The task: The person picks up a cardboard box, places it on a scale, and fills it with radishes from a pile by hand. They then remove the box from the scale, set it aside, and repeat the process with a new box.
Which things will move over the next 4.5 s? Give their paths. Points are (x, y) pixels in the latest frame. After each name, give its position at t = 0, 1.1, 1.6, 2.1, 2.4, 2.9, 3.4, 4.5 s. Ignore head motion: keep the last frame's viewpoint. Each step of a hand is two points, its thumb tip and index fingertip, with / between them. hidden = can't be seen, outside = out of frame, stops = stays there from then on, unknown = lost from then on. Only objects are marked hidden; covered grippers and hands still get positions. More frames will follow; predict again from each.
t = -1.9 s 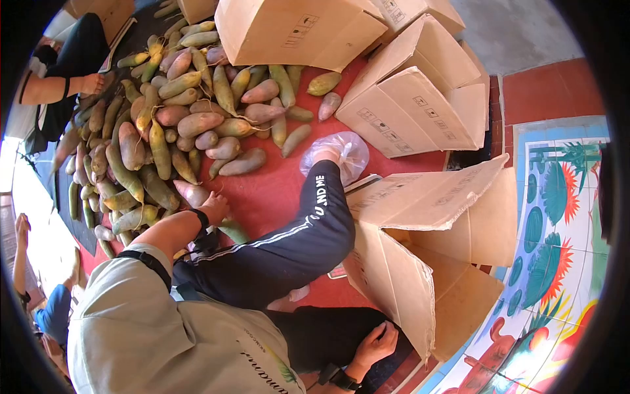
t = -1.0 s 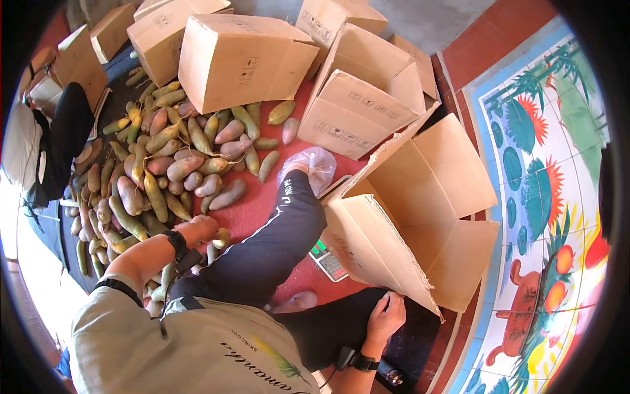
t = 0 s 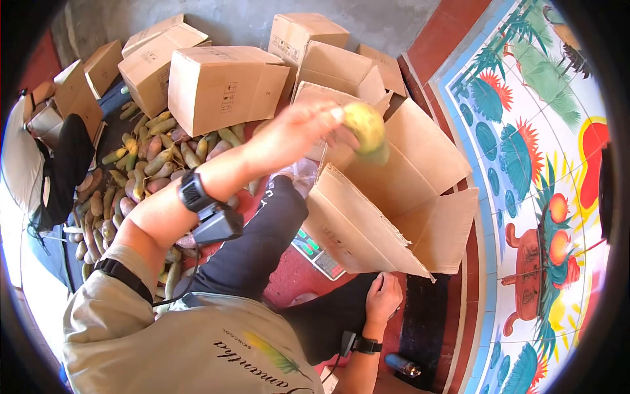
slim grey-green radish: (210, 259) (210, 259) (210, 259) (212, 269) (208, 261) (228, 157) (342, 133) hidden
left hand: (344, 113)/(356, 125) (217, 220)/(216, 220) (205, 265)/(213, 258) (207, 271)/(212, 264) (206, 274)/(206, 264) (222, 177)/(215, 167) (331, 146)/(329, 116) (196, 266)/(195, 264)
right hand: (381, 276)/(384, 274) (379, 272)/(382, 270) (373, 267)/(375, 265) (374, 268)/(376, 267) (373, 265)/(376, 264) (375, 267)/(377, 265) stops

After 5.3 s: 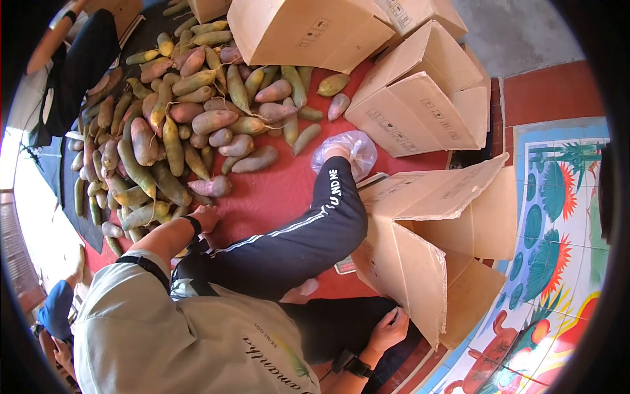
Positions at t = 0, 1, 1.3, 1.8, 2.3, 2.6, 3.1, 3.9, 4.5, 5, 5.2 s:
thick green radish: (205, 236) (250, 188) (376, 168) (475, 314) hidden hidden hidden hidden hidden hidden hidden
plump dusty purple radish: (220, 243) (220, 243) (220, 243) (220, 243) (220, 243) (220, 243) (220, 243) (219, 239) (212, 244) (299, 193) (451, 248)
left hand: (209, 228)/(214, 218) (235, 179)/(233, 158) (307, 147)/(300, 102) (460, 270)/(487, 250) (348, 195)/(360, 186) (229, 196)/(231, 193) (211, 231)/(217, 221) (210, 231)/(217, 223) (205, 242)/(204, 235) (238, 165)/(238, 143) (299, 165)/(305, 131)
right hand: (397, 310)/(398, 309) (398, 314)/(401, 313) stops

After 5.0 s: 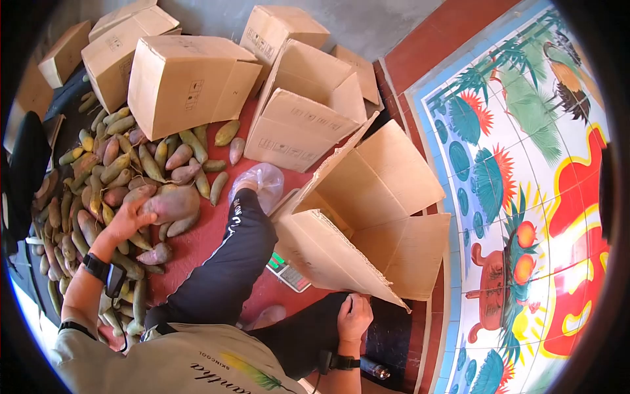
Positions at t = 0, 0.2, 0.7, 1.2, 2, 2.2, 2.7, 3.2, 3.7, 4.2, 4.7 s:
plump dusty purple radish: (172, 204) (208, 172) (361, 227) hidden hidden hidden hidden hidden hidden hidden hidden
pink and brown radish: (155, 255) (155, 255) (155, 255) (155, 255) (155, 255) (155, 255) (155, 255) (158, 259) (169, 254) (204, 178) (361, 226)
left hand: (156, 217)/(154, 203) (173, 190)/(179, 171) (332, 222)/(335, 182) (339, 223)/(343, 208) (168, 243)/(167, 242) (168, 257)/(166, 248) (165, 267)/(170, 249) (175, 265)/(176, 260) (168, 262)/(164, 235) (198, 193)/(179, 147) (354, 231)/(359, 174)

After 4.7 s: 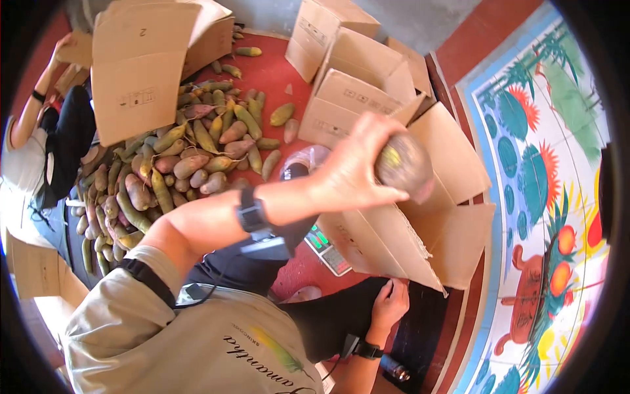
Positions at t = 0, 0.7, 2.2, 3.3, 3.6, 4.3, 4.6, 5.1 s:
long dark olive radish: (164, 206) (164, 206) (164, 206) (164, 206) (164, 206) (213, 220) (213, 226) (211, 231)
left hand: (399, 190)/(404, 129) (384, 207)/(400, 181) (192, 227)/(197, 216) (187, 226)/(195, 216) (188, 220)/(194, 210) (209, 224)/(207, 215) (207, 230)/(208, 219) (201, 230)/(201, 223)

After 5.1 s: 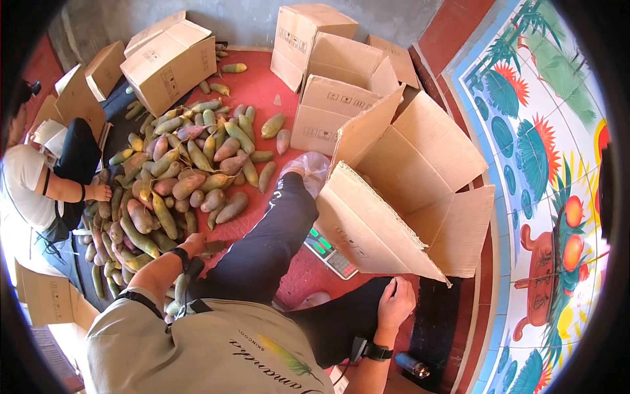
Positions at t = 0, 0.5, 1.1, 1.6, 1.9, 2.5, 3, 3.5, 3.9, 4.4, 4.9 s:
long dark olive radish: (213, 247) (212, 247) (215, 238) (259, 130) (368, 149) hidden hidden hidden hidden hidden hidden
tapered olive-green radish: hidden hidden hidden hidden hidden hidden hidden hidden hidden (144, 224) (183, 171)
left hand: (204, 247)/(204, 241) (201, 249)/(199, 246) (208, 237)/(203, 240) (211, 139)/(221, 143) (293, 123)/(303, 130) (258, 160)/(266, 156) (223, 206)/(220, 210) (200, 224)/(198, 222) (156, 215)/(153, 205) (149, 205)/(148, 206) (158, 140)/(157, 146)

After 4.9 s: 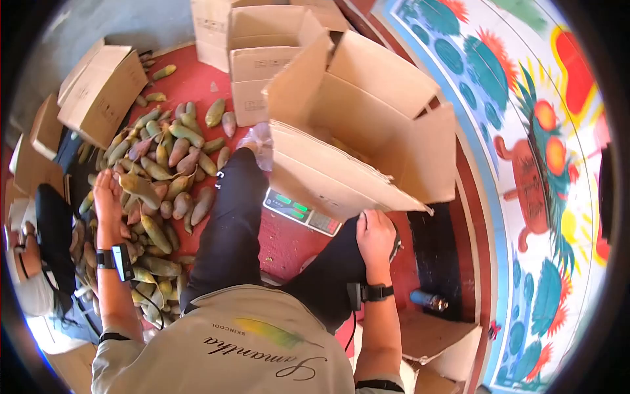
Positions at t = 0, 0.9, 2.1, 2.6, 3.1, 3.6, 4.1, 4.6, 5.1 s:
tapered olive-green radish: (140, 189) (313, 48) hidden hidden hidden hidden hidden hidden hidden
left hand: (108, 170)/(108, 177) outside (338, 145)/(339, 142) (213, 159)/(219, 157) (189, 189)/(190, 193) (188, 222)/(187, 222) (182, 223)/(176, 217) (168, 212)/(162, 202) (147, 228)/(138, 215)
right hand: (364, 215)/(368, 214) (378, 230)/(381, 231) (378, 229)/(379, 232) (372, 225)/(375, 226) unknown

